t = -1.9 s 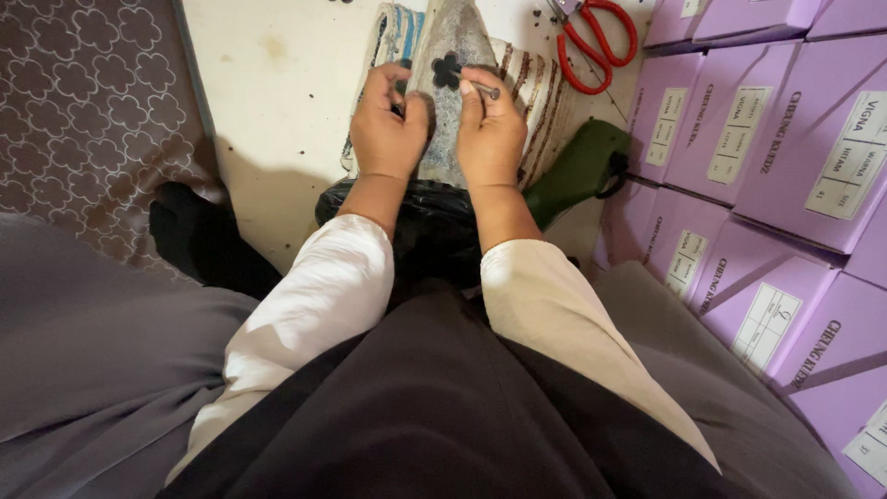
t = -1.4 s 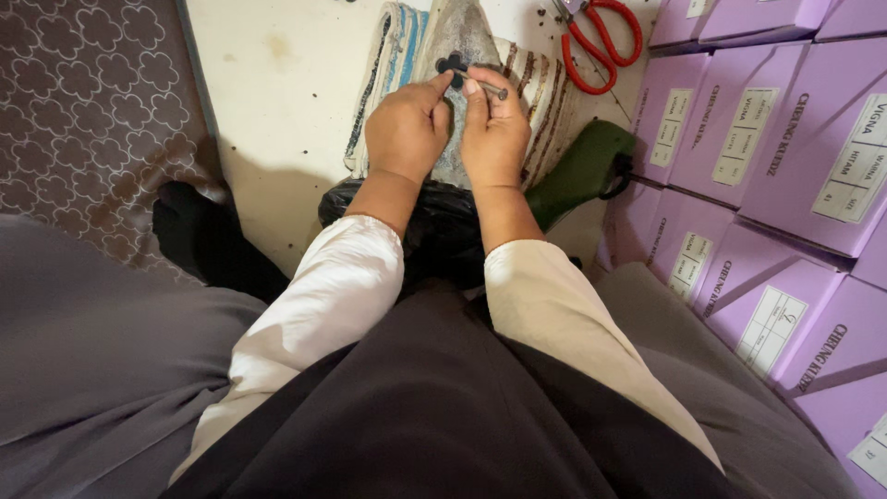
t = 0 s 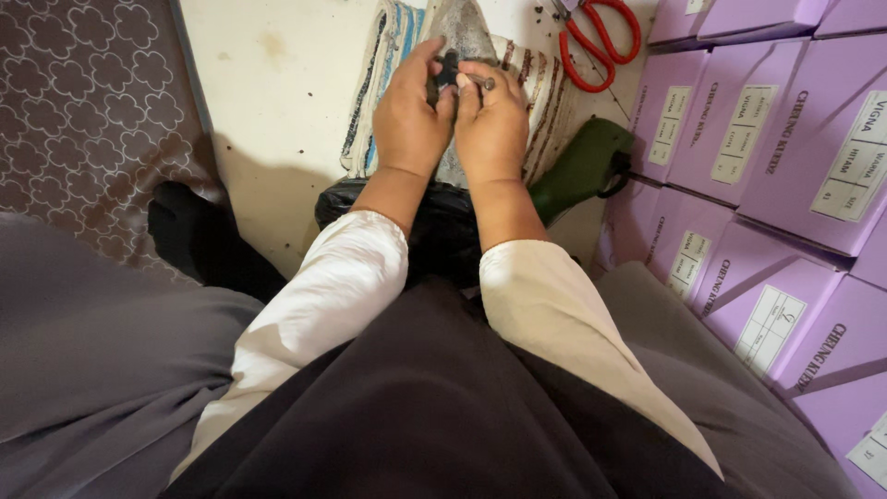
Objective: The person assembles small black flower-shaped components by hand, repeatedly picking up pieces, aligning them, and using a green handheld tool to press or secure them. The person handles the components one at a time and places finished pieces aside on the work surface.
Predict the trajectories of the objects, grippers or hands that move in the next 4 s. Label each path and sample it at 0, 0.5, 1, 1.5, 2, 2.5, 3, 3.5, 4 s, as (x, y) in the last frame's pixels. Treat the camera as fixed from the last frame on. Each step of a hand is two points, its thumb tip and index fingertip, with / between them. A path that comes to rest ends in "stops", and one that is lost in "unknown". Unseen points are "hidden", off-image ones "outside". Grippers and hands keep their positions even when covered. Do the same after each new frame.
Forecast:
metal hole punch rod: (474, 79) (482, 74) (475, 76) (454, 50) (464, 54) (459, 49) (460, 50) hidden hidden
green handheld tool with black strap: (581, 166) (581, 166) (581, 166) (581, 166) (581, 166) (574, 168) (590, 93) (485, 58) (476, 60)
left hand: (450, 87)/(436, 39) (425, 92)/(408, 38) (455, 77)/(460, 47) (448, 71)/(459, 33) (458, 66)/(460, 56) (456, 59)/(459, 49) (457, 57)/(459, 51) (452, 62)/(462, 46) (448, 58)/(461, 42)
right hand: (464, 81)/(466, 69) (470, 80)/(470, 69) (463, 77)/(463, 67) (444, 78)/(476, 31) (577, 159)/(663, 173) (529, 167)/(579, 188) (539, 122)/(593, 98) (458, 129)/(530, 69) (452, 124)/(520, 74)

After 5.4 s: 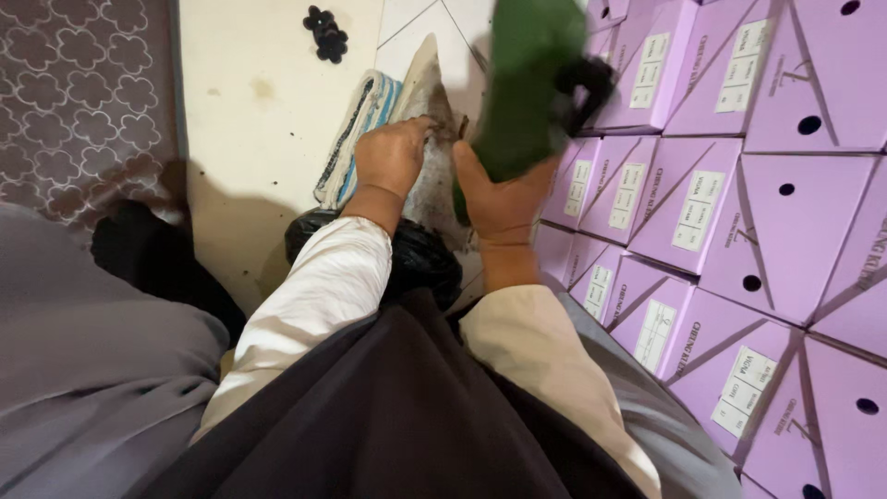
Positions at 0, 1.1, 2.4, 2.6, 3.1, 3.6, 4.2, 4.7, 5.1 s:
metal hole punch rod: (434, 125) (433, 127) (430, 127) (427, 131) (425, 134) (438, 141) (451, 113) (447, 114) (444, 114)
green handheld tool with black strap: (521, 100) (526, 104) (515, 200) (516, 201) (523, 192) stops
black flower-shaped piece: hidden hidden hidden hidden (424, 132) (425, 127) (434, 87) (436, 91) (406, 71)
left hand: (425, 128)/(430, 124) (425, 129)/(433, 126) (428, 136)/(431, 118) (427, 138)/(429, 113) (414, 138)/(414, 103) (415, 135)/(409, 125) (428, 97)/(427, 88) (424, 99)/(424, 91) (399, 77)/(389, 61)
right hand: (455, 152)/(511, 111) (462, 151)/(524, 114) (487, 213)/(527, 207) (500, 207)/(550, 209) (435, 148)/(429, 121) (433, 144)/(436, 134) (457, 127)/(464, 122) (456, 127)/(452, 136) (456, 125)/(440, 146)

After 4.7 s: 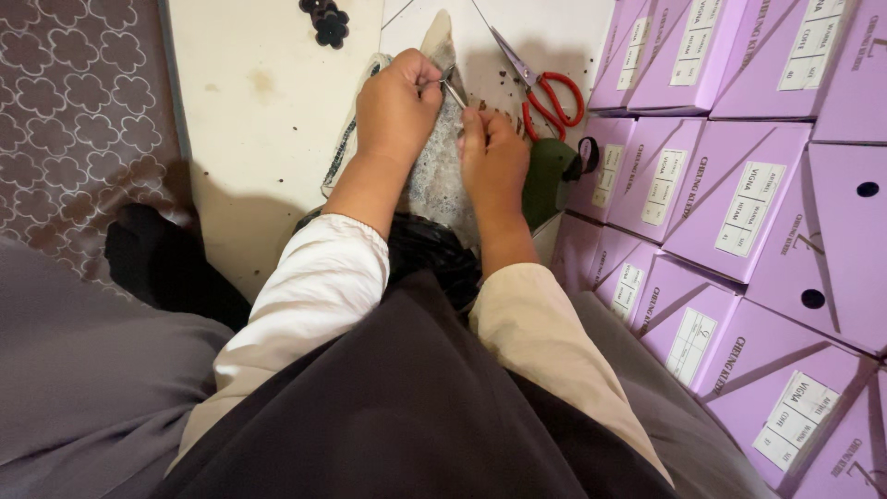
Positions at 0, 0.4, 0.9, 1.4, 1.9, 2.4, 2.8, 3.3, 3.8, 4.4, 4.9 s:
metal hole punch rod: (459, 98) (456, 98) (465, 102) (521, 105) (525, 110) (523, 111) (522, 125) (484, 124) (462, 134) stops
black flower-shaped piece: (443, 75) (409, 53) (308, 20) (308, 20) (308, 20) (308, 20) (308, 20) (308, 20) (308, 20) hidden hidden
black flower-shaped piece: hidden hidden hidden (450, 86) (455, 115) (461, 113) (438, 115) (434, 125) stops
left hand: (432, 83)/(432, 74) (403, 58)/(392, 41) (307, 27)/(302, 29) (443, 82)/(443, 40) (460, 95)/(460, 90) (452, 104)/(457, 95) (429, 121)/(426, 90) (423, 126)/(418, 95) (421, 126)/(422, 95) (416, 115)/(421, 87) (423, 127)/(377, 65)
right hand: (469, 113)/(465, 122) (469, 109)/(452, 134) (478, 114)/(457, 132) (489, 109)/(480, 105) (471, 105)/(495, 117) (481, 112)/(483, 115) (498, 128)/(521, 107) (485, 123)/(481, 111) (457, 132)/(453, 122) stops

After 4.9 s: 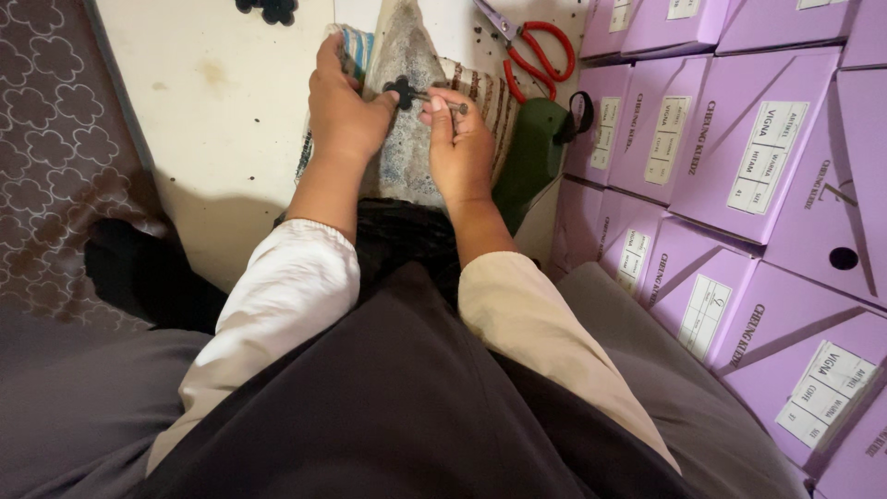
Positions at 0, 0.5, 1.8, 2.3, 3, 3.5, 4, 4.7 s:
metal hole punch rod: (438, 100) (430, 104) (429, 101) (429, 98) (432, 101) (427, 103) (414, 85) (412, 78)
left hand: (395, 99)/(334, 34) (393, 101)/(332, 35) (392, 93)/(345, 36) (367, 96)/(345, 55) (413, 104)/(408, 83) (413, 99)/(415, 69) (409, 95)/(414, 70) (413, 89)/(414, 77)
right hand: (435, 101)/(430, 90) (425, 107)/(423, 95) (423, 102)/(421, 91) (421, 100)/(419, 91) (419, 99)/(423, 89) (414, 100)/(416, 92) (408, 113)/(436, 77) (480, 176)/(529, 163)

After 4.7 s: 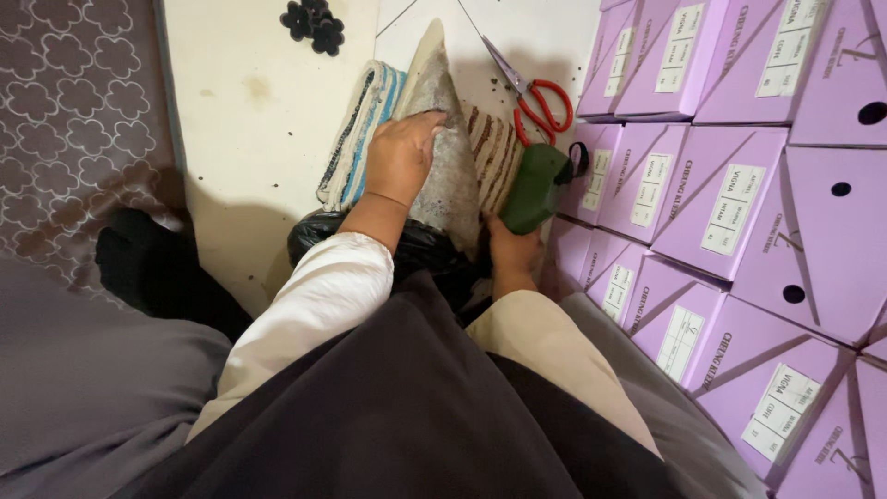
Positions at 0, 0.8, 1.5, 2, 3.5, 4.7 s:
metal hole punch rod: (439, 118) (440, 117) (440, 115) (441, 121) hidden (430, 134)
green handheld tool with black strap: (529, 195) (510, 138) (542, 96) (540, 91) (465, 132) (536, 187)
right hand: (485, 209)/(528, 203) (471, 182)/(520, 146) (467, 149)/(546, 107) (472, 148)/(520, 115) (443, 186)/(497, 131) (420, 156)/(431, 122)

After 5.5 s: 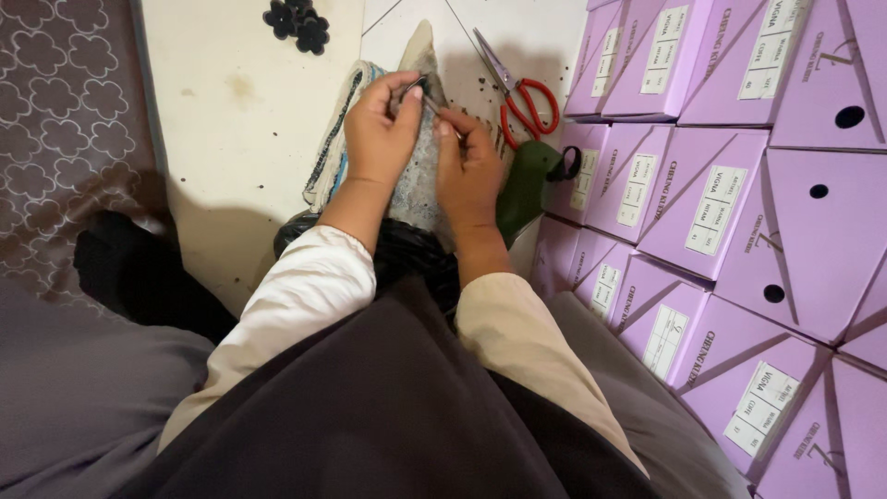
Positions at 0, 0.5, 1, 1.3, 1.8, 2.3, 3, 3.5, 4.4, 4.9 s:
metal hole punch rod: (435, 109) (437, 107) (433, 109) (427, 111) (423, 101) (424, 104) (439, 98) (511, 93) (679, 268) (667, 258)
black flower-shaped piece: (413, 86) (420, 82) (411, 77) (406, 75) (403, 74) (406, 76) (281, 28) stops
left hand: (416, 89)/(414, 75) (416, 89)/(419, 75) (404, 84)/(403, 67) (399, 78)/(400, 68) (397, 76)/(398, 71) (400, 79)/(403, 75) (302, 41)/(265, 14) (466, 161)/(457, 162) (399, 284)/(400, 273) (392, 272)/(395, 262)
right hand: (443, 120)/(440, 109) (444, 123)/(449, 122) (452, 112)/(431, 135) (448, 114)/(431, 146) (432, 116)/(428, 130) (433, 121)/(431, 130) (458, 108)/(443, 137) (505, 99)/(493, 104) (669, 312)/(600, 268) (627, 308)/(586, 277)

